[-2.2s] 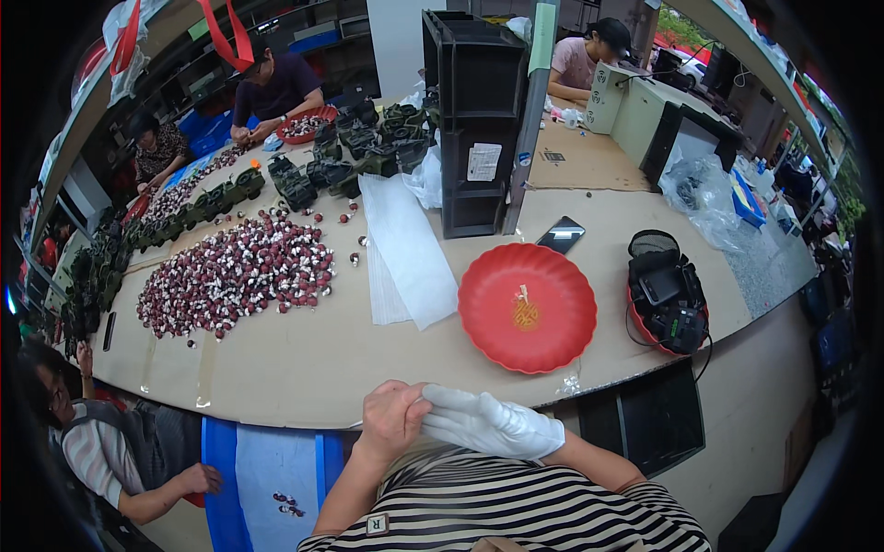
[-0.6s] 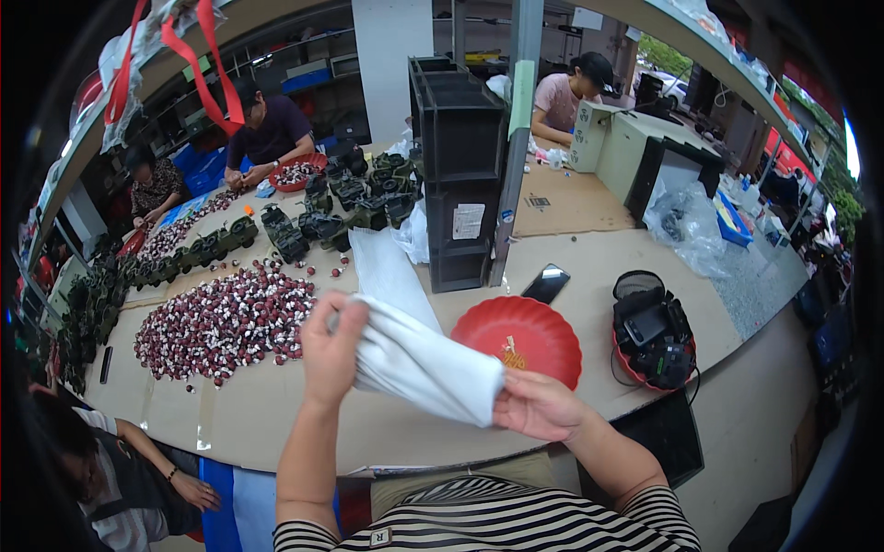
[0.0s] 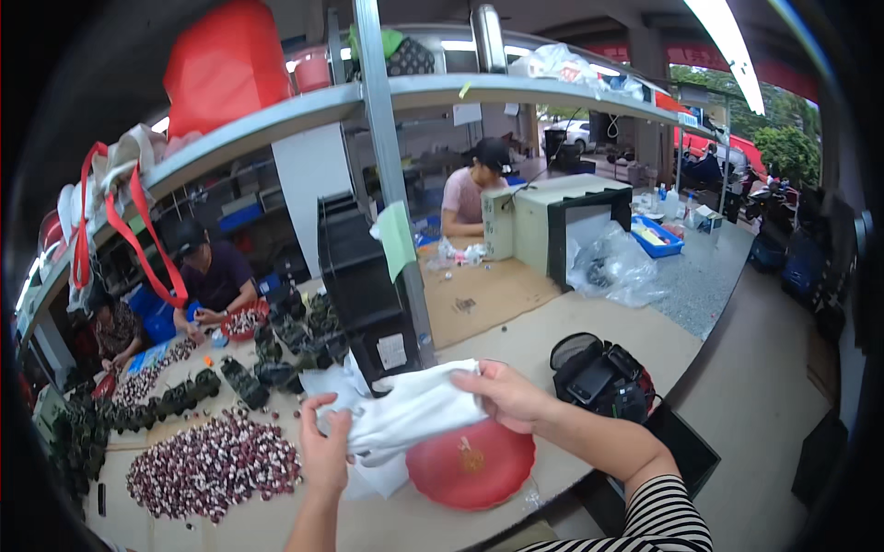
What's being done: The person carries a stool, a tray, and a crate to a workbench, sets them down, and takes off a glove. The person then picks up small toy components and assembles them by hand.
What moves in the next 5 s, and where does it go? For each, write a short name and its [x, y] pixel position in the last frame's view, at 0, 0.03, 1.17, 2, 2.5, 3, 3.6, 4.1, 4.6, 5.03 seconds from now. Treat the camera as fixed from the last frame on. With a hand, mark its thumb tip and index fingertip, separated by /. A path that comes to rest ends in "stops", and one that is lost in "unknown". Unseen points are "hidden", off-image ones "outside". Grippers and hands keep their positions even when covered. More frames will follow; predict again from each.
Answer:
white glove: [414, 410] [423, 406] [416, 58] hidden hidden hidden hidden hidden hidden hidden
small maroon and white toy figure: [315, 444] [315, 444] [315, 444] [315, 444] [315, 444] [315, 444] [315, 444] [315, 444] [317, 480] [327, 499]
small maroon and white toy figure: [313, 426] [313, 426] [313, 426] [313, 426] [313, 426] [313, 426] [313, 426] [313, 426] [319, 448] [335, 491]
left hand: [344, 413]/[332, 399] [348, 415]/[335, 399] [327, 499]/[332, 494] unknown
right hand: [455, 376]/[437, 374] [464, 367]/[446, 365] [401, 39]/[413, 35] unknown

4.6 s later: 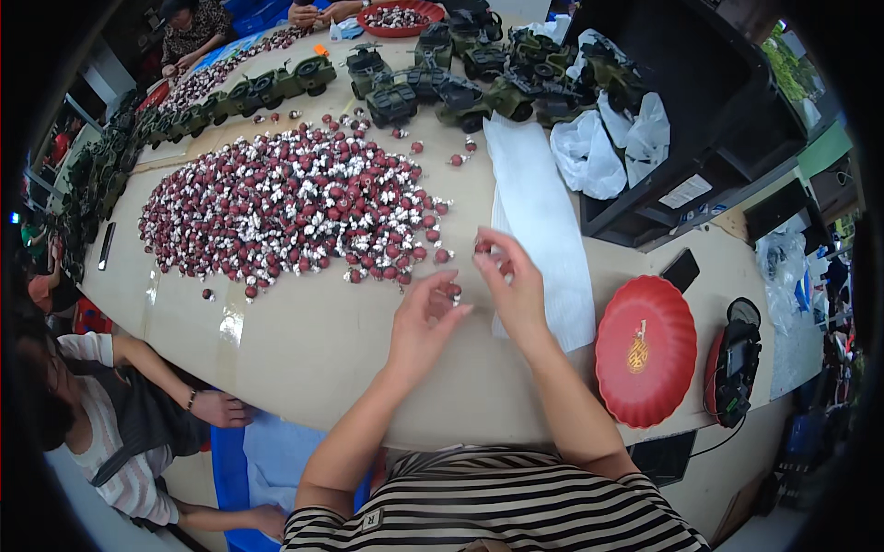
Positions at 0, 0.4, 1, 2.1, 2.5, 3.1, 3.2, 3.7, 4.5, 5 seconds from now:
small maroon and white toy figure: [453, 293] [451, 322] [454, 319] [456, 324] [455, 325] [453, 323] [453, 324] [454, 321] [452, 321] [450, 314]
small maroon and white toy figure: [482, 247] [471, 318] [468, 316] [466, 321] [465, 322] [466, 322] [466, 321] [469, 317] stops
left hand: [463, 310]/[452, 278] [460, 334]/[451, 301] [457, 334]/[452, 298] [460, 335]/[457, 299] [459, 336]/[455, 299] [457, 333]/[457, 305] [458, 334]/[456, 304] [462, 336]/[454, 300] [459, 336]/[451, 299] [453, 329]/[443, 294]
right hand: [486, 260]/[487, 233] [473, 334]/[471, 301] [472, 331]/[469, 297] [479, 330]/[471, 288] [473, 337]/[461, 301] unknown

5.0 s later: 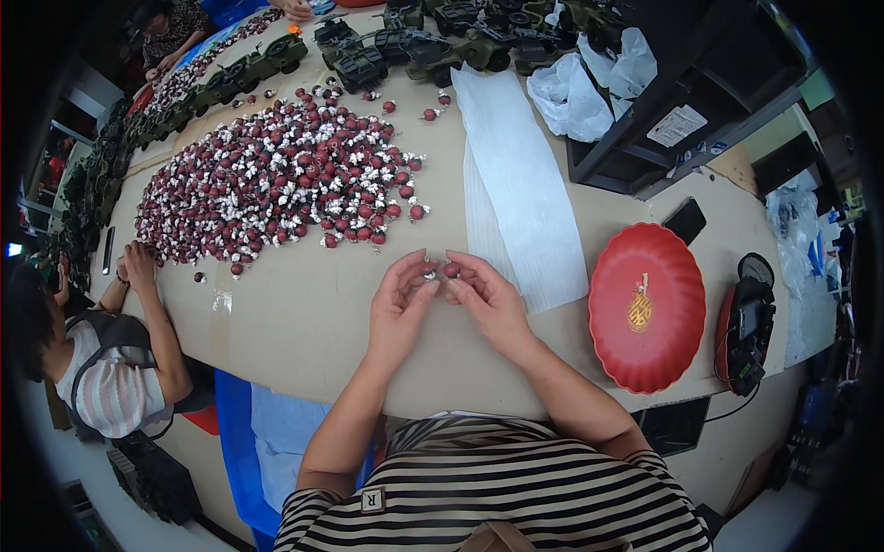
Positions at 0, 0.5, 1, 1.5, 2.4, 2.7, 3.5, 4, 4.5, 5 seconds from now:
small maroon and white toy figure: [430, 270] [409, 259] [415, 264] [420, 269] [436, 276] [439, 282] [393, 301] [408, 304] [413, 303] hidden
small maroon and white toy figure: [452, 270] [453, 270] [454, 268] [460, 266] [467, 262] [470, 260] [399, 284] hidden hidden hidden
small maroon and white toy figure: [417, 211] [417, 211] [417, 211] [417, 211] [417, 211] [417, 211] [416, 218] [417, 263] stops
left hand: [432, 286]/[421, 249] [402, 268]/[407, 245] unknown
right hand: [453, 287]/[448, 257] [457, 284]/[449, 252] [459, 281]/[450, 253] [469, 273]/[457, 248] unknown

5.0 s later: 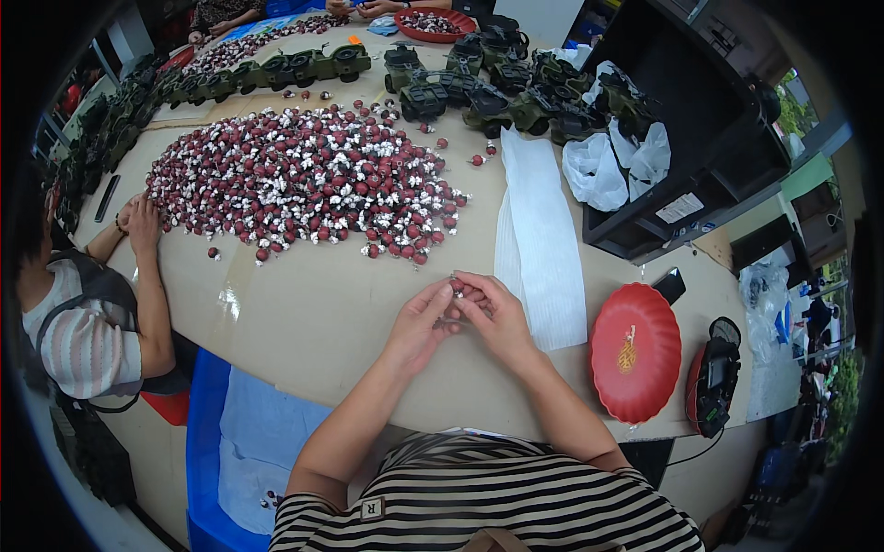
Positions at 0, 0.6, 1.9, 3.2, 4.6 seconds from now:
small maroon and white toy figure: hidden hidden hidden [432, 310] [445, 323]
small maroon and white toy figure: [457, 287] [457, 289] [458, 292] [431, 297] hidden
small maroon and white toy figure: [461, 200] [461, 200] [461, 200] [461, 201] [451, 287]
left hand: [445, 289]/[456, 283] [450, 294]/[456, 284] [454, 296]/[462, 284] [417, 276]/[436, 278] [437, 285]/[451, 273]
right hand: [461, 302]/[458, 274] [468, 297]/[460, 279] [464, 304]/[465, 274] [471, 207]/[469, 189] [450, 299]/[450, 278]

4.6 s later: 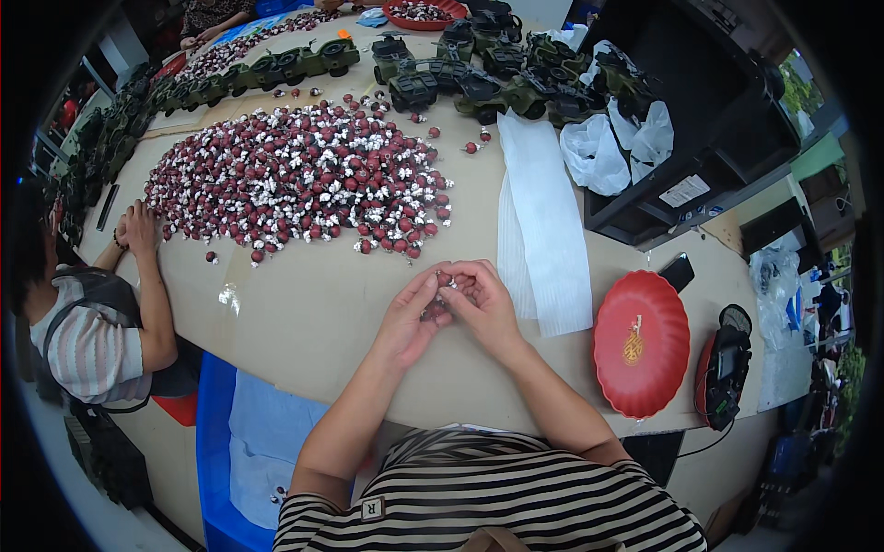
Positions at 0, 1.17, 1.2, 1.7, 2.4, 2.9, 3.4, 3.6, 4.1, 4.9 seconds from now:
small maroon and white toy figure: [430, 313] [428, 316] [428, 316] [422, 311] [418, 296] hidden hidden hidden hidden hidden
small maroon and white toy figure: [446, 280] [451, 283] [451, 283] [456, 278] [436, 297] [455, 276] stops
left hand: [431, 279]/[446, 266] [435, 282]/[444, 269] [435, 282]/[444, 270] [422, 277]/[439, 266] [386, 264]/[429, 246] [437, 283]/[446, 279] [442, 287]/[450, 277] stops
right hand: [446, 293]/[445, 271] [464, 277]/[445, 265] [464, 277]/[445, 266] [467, 275]/[446, 264] [433, 312]/[432, 286] [462, 287]/[453, 263] stops

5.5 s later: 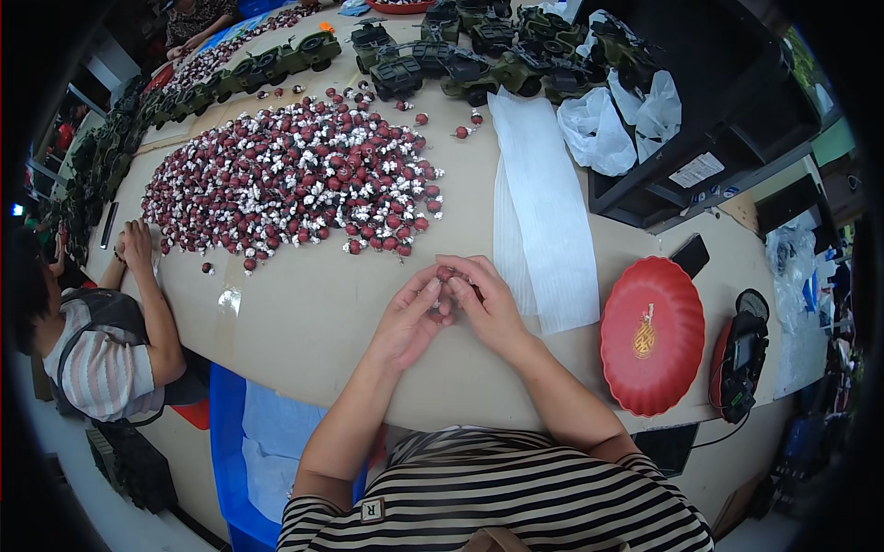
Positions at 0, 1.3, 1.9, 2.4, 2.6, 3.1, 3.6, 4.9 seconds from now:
small maroon and white toy figure: [445, 275] [216, 281] [179, 290] [180, 288] [180, 288] [180, 290] [179, 292] [380, 312]
left hand: [431, 283]/[446, 267] [217, 289]/[214, 273] [179, 293]/[179, 286] [179, 294]/[180, 283] [179, 294]/[179, 283] [177, 296]/[178, 284] [176, 298]/[177, 285] [366, 283]/[385, 271]
right hand: [456, 281]/[443, 260] [462, 278]/[458, 252] [468, 275]/[467, 253] [467, 274]/[466, 252] [465, 274]/[466, 252] [467, 276]/[465, 253] [465, 277]/[462, 254] [442, 220]/[437, 196]

